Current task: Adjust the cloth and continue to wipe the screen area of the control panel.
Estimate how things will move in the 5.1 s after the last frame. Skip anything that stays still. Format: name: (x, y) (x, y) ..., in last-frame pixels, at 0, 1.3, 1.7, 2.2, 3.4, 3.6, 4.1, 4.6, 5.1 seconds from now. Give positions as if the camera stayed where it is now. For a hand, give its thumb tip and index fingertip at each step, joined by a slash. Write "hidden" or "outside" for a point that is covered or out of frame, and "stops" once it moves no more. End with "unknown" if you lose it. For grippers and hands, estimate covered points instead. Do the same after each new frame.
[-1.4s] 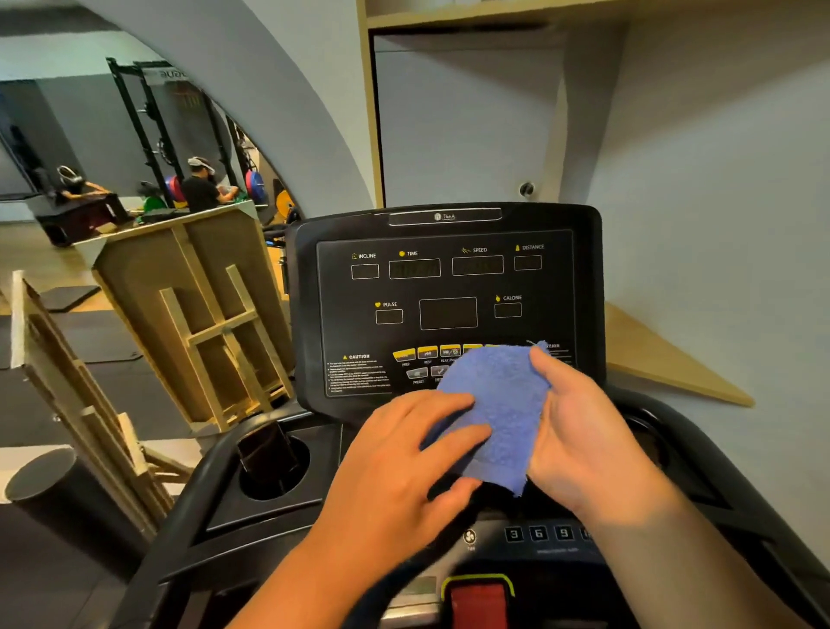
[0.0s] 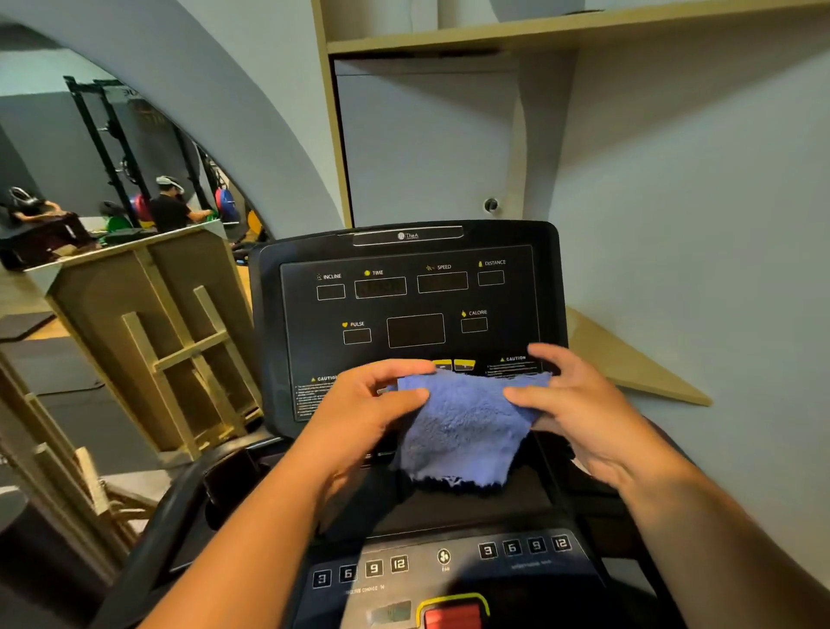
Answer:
blue cleaning cloth: (464, 425) (577, 302) (516, 271) (519, 275) (494, 295) (468, 343) (443, 312) (413, 310) (395, 298)
left hand: (427, 395)/(435, 368) (326, 428)/(329, 417) (271, 529)/(272, 496) (279, 527)/(284, 513) (269, 515)/(279, 518) (272, 512)/(282, 518) (272, 519)/(281, 523) (278, 517)/(280, 525) (283, 499)/(282, 504)
right hand: (504, 397)/(507, 357) (564, 280)/(550, 301) (462, 279)/(508, 251) (471, 297)/(507, 258) (442, 318)/(476, 275) (457, 393)/(444, 334) (413, 357)/(416, 300) (386, 352)/(386, 296) (361, 339)/(367, 284)

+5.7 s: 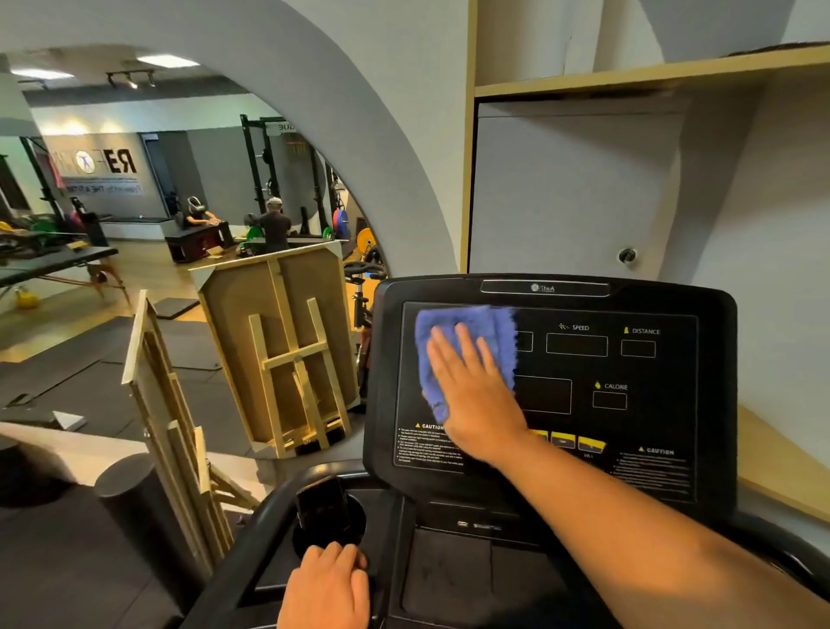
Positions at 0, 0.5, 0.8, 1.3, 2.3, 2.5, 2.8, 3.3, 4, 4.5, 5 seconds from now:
blue cleaning cloth: (466, 354) (451, 355) (460, 453) (530, 438) (677, 484) (636, 467) (643, 514) (609, 587) (464, 580) (463, 587) (440, 600)
left hand: (363, 583)/(357, 591) (359, 573)/(360, 584) (357, 569)/(360, 585) (358, 567)/(366, 582) (358, 561)/(370, 577) (359, 559)/(368, 575) (354, 564)/(365, 582) (356, 566)/(362, 582) (355, 566)/(357, 591) (353, 567)/(356, 589) (355, 569)/(358, 582)
right hand: (439, 401)/(437, 339) (425, 405)/(419, 340) (464, 506)/(429, 455) (496, 484)/(491, 423) (661, 532)/(641, 462) (585, 498)/(588, 443) (619, 550)/(608, 495) (551, 575)/(562, 569) outside/(434, 567) outside/(440, 603) outside/(408, 584)

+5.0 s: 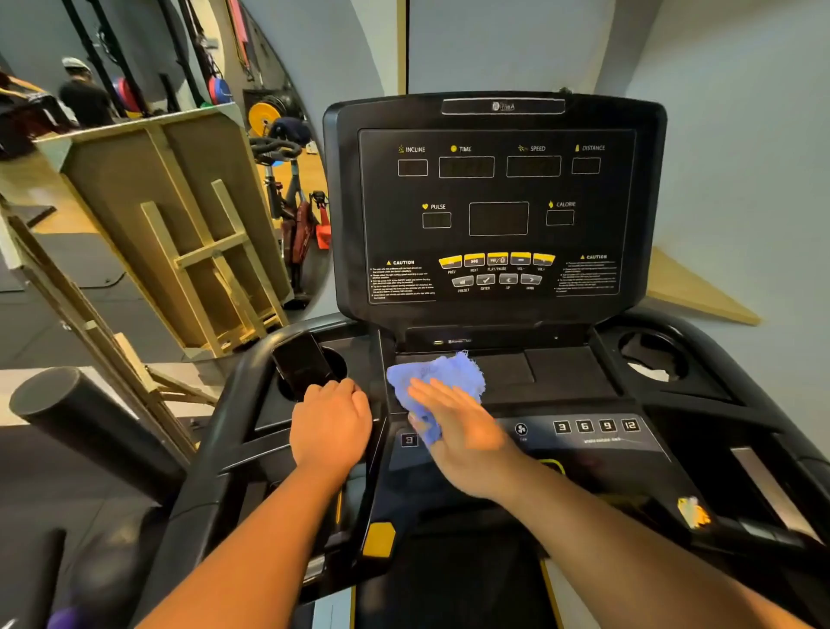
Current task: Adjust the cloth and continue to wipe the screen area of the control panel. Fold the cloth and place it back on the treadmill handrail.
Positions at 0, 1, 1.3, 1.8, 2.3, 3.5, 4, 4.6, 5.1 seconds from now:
blue cleaning cloth: (436, 388) (445, 466) (543, 434) (506, 457) (633, 451) (498, 439) (479, 454) (673, 465) (768, 563)
left hand: (350, 391)/(353, 403) (331, 507)/(352, 496) (330, 505)/(352, 499) (330, 506)/(355, 501) (330, 504)/(357, 504) (333, 503)/(360, 507) (332, 505)/(360, 509) (352, 494)/(374, 481) (783, 525)/(723, 521)
right hand: (422, 420)/(405, 385) (412, 528)/(397, 459) (502, 483)/(506, 417) (487, 519)/(466, 460) (550, 445)/(598, 415) (425, 488)/(446, 421) (471, 521)/(437, 462) (648, 484)/(617, 475) (783, 451)/(747, 451)

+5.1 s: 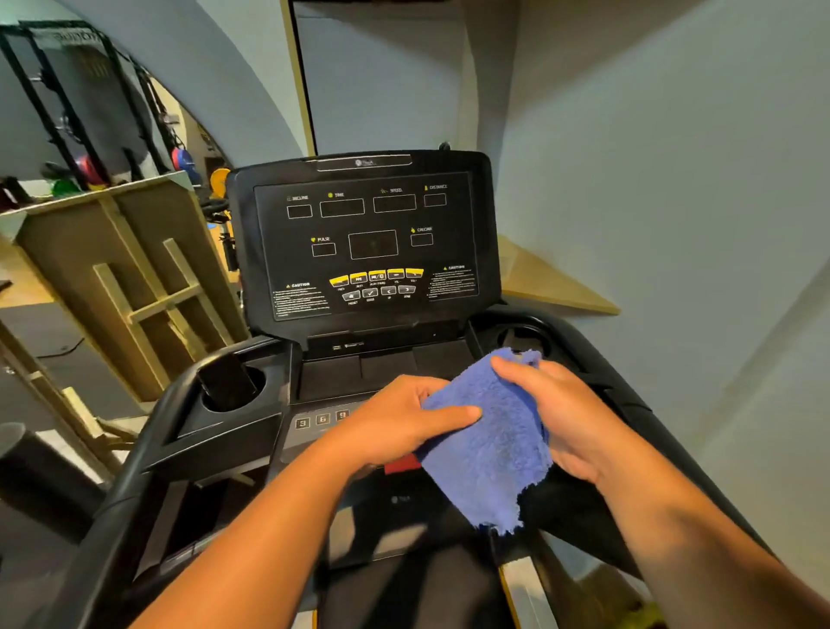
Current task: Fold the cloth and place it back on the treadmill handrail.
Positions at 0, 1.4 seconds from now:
blue cleaning cloth: (486, 438) (591, 476)
left hand: (482, 408)/(469, 420) (580, 444)/(570, 427)
right hand: (490, 364)/(478, 371) (613, 464)/(608, 440)

